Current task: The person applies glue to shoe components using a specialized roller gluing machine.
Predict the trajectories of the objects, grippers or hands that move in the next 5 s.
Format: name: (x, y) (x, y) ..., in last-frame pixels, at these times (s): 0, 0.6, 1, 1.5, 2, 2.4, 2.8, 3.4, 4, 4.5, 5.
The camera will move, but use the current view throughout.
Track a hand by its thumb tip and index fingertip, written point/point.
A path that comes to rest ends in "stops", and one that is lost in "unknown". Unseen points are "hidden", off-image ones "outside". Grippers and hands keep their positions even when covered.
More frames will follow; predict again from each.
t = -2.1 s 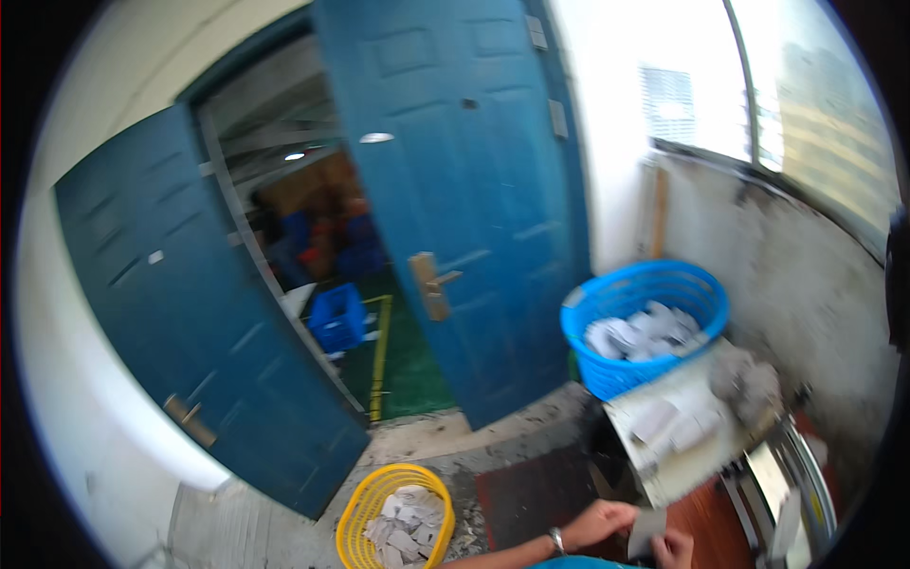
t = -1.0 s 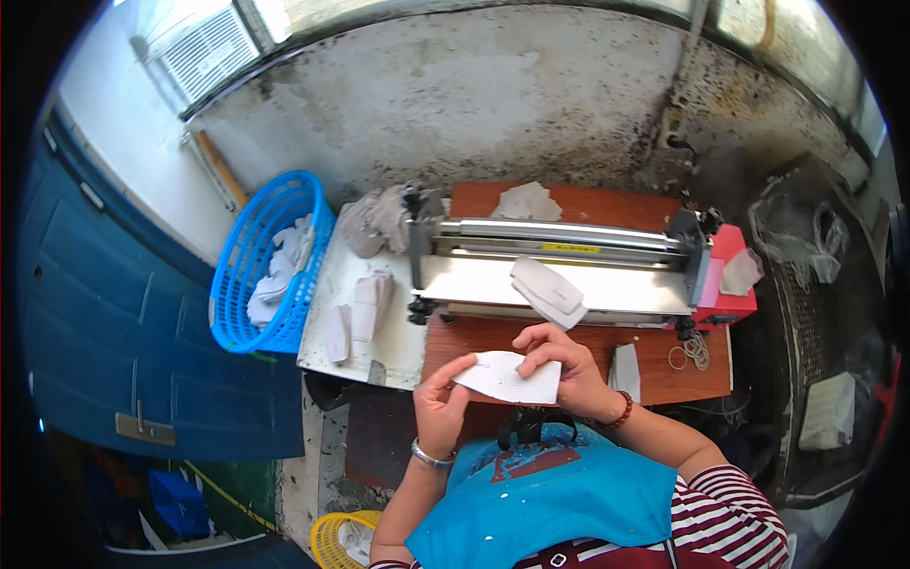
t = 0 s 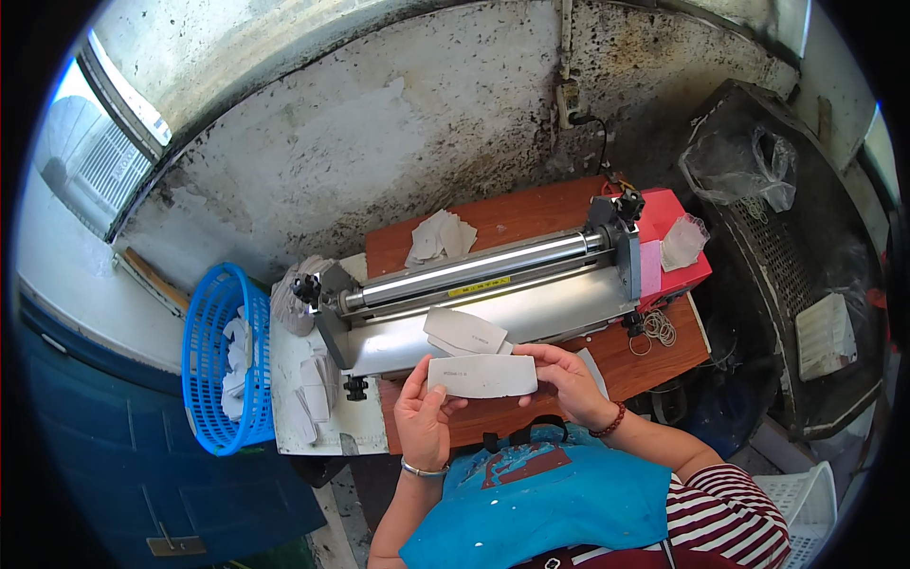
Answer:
light grey shoe piece: (482, 376) (472, 372) (480, 368) (477, 350) (479, 345) (482, 346) (497, 356) (511, 357) (527, 319) (508, 314) (505, 362)
left hand: (439, 387)/(429, 356) (426, 379)/(426, 349) (434, 370)/(435, 339) (442, 357)/(445, 327) (449, 354)/(455, 329) (452, 354)/(458, 331) (477, 377)/(485, 364) (494, 405)/(506, 388) (467, 326)/(475, 310) (486, 323)/(504, 311) (500, 372)/(506, 355)
right hand: (535, 369)/(514, 351) (519, 372)/(505, 359) (529, 371)/(514, 356) (552, 371)/(546, 351) (514, 384)/(501, 379) (509, 382)/(496, 377) (517, 370)/(502, 363) (525, 354)/(512, 350) (549, 337)/(545, 323) (528, 347)/(515, 330) (536, 350)/(531, 329)

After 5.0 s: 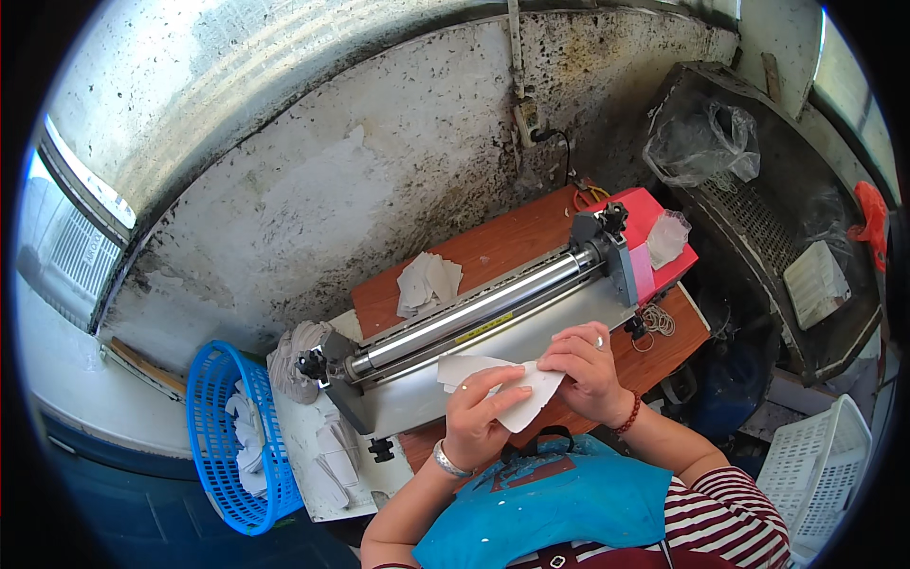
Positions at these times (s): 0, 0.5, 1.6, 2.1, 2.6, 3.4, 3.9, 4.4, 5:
light grey shoe piece: (526, 394) (524, 383) (519, 384) (513, 394) (507, 418) (491, 400) (402, 239) (411, 278) (411, 276)
left hand: (524, 405)/(527, 389) (495, 386)/(493, 372) (485, 377)/(488, 365) (481, 392)/(485, 381) (477, 422)/(480, 410) (453, 393)/(454, 389) (395, 247)/(393, 243) (412, 304)/(412, 299) (456, 303)/(457, 299)
right hand: (552, 374)/(546, 358) (542, 387)/(541, 381) (559, 376)/(541, 382) (551, 389)/(539, 391) (543, 410)/(534, 414) (535, 401)/(523, 402) (542, 397)/(531, 395) (529, 393)/(525, 379) (508, 398)/(500, 382)

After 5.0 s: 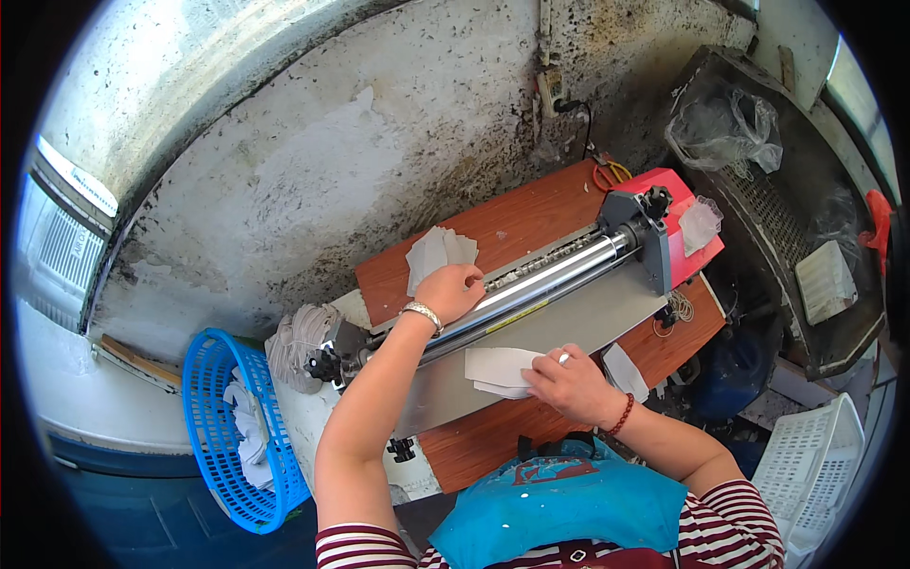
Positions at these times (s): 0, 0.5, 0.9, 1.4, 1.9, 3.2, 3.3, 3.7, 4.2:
light grey shoe piece: (506, 366) (547, 328) (503, 259) (429, 252) (432, 251) hidden hidden hidden hidden
light grey shoe piece: (503, 390) (503, 390) (503, 390) (515, 364) (553, 314) (428, 250) (428, 250) hidden hidden
light grey shoe piece: hidden hidden hidden (518, 369) (518, 369) (499, 284) (504, 277) (417, 222) (422, 253)
left hand: (480, 284)/(479, 280) (500, 274)/(499, 279) (478, 249)/(477, 248) (429, 278)/(429, 274) (505, 282)/(500, 281) (497, 284)/(495, 282) (486, 277)/(484, 273) (417, 242)/(419, 237) (426, 277)/(425, 275)
right hand: (538, 389)/(530, 372) (581, 348)/(571, 336) (549, 379)/(544, 363) (545, 386)/(542, 374) (562, 341)/(562, 335) (564, 345)/(555, 334) (566, 355)/(558, 345) (582, 379)/(574, 368) (593, 389)/(588, 382)

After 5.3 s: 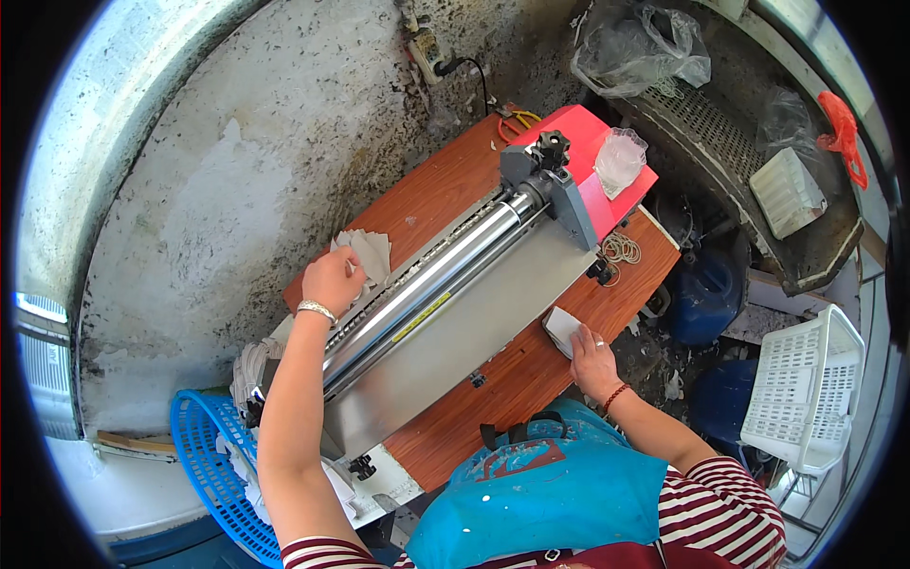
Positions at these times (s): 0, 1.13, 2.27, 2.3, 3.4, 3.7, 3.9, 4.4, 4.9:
stack of light grey shoe pieces: (566, 333) (574, 362) (437, 369) stops
light grey shoe piece: hidden hidden hidden hidden (477, 322) (469, 287) (416, 248) (341, 262) (339, 265)
left hand: (358, 272)/(353, 269) (370, 304)/(368, 292) (404, 399)/(408, 378) (404, 400)/(406, 378) (421, 268)/(412, 273) (418, 267)/(414, 273) (386, 252)/(384, 244) (355, 290)/(358, 280) (358, 277)/(360, 270)
right hand: (576, 362)/(578, 334) (583, 358)/(576, 352) (468, 375)/(446, 363) (467, 378)/(446, 364) (509, 339)/(494, 329) (489, 332)/(479, 325) (480, 384)/(468, 371) stops

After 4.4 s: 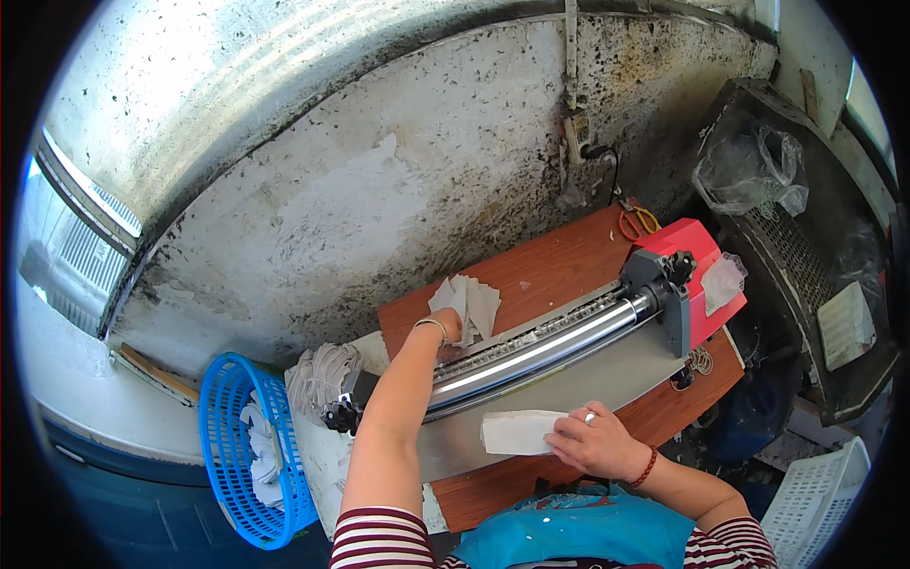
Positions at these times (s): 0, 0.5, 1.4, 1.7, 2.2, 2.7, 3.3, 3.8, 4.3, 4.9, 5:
light grey shoe piece: hidden hidden hidden (532, 441) (559, 416) (518, 318) (452, 301) (456, 304) (456, 304) hidden hidden
light grey shoe piece: hidden hidden hidden hidden hidden (521, 448) (520, 444) (526, 436) (572, 380) (447, 284) (446, 301)
left hand: (454, 330)/(459, 322) (466, 320)/(467, 314) (498, 344)/(505, 331) (503, 342)/(508, 332) (515, 336)/(516, 338) (491, 312)/(490, 299) (461, 329)/(463, 320) (472, 319)/(473, 309) (524, 334)/(523, 333) (438, 297)/(437, 290) (444, 321)/(446, 312)
right hand: (560, 449)/(554, 439) (559, 448)/(554, 439) (562, 447)/(561, 438) (563, 445)/(558, 437) (592, 417)/(591, 408) (564, 448)/(561, 429) (547, 481)/(539, 454) (567, 452)/(550, 443) (594, 396)/(587, 389) (563, 456)/(557, 440) (565, 455)/(557, 442)

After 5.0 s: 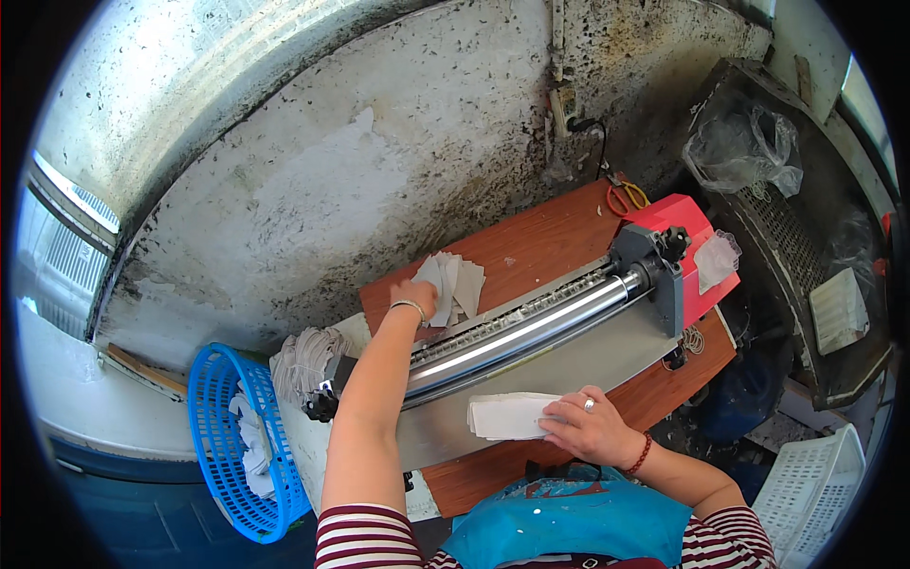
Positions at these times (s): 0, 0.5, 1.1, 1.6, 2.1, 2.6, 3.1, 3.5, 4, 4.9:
light grey shoe piece: hidden hidden hidden hidden hidden (520, 418) (546, 402) (562, 350) (429, 240) (437, 281)
left hand: (428, 300)/(430, 290) (453, 302)/(454, 291) (487, 311)/(490, 299) (490, 315)/(494, 301) (488, 315)/(492, 302) (488, 316)/(493, 303) (496, 316)/(498, 306) (515, 309)/(512, 307) (420, 266)/(421, 257) (482, 303)/(484, 293)
right hand: (555, 437)/(547, 424) (553, 430)/(549, 422) (552, 433)/(549, 426) (551, 426)/(554, 425) (551, 432)/(551, 426) (551, 428)/(550, 423) (581, 405)/(585, 400) (569, 383)/(570, 375) (553, 436)/(548, 419) (552, 434)/(549, 424)

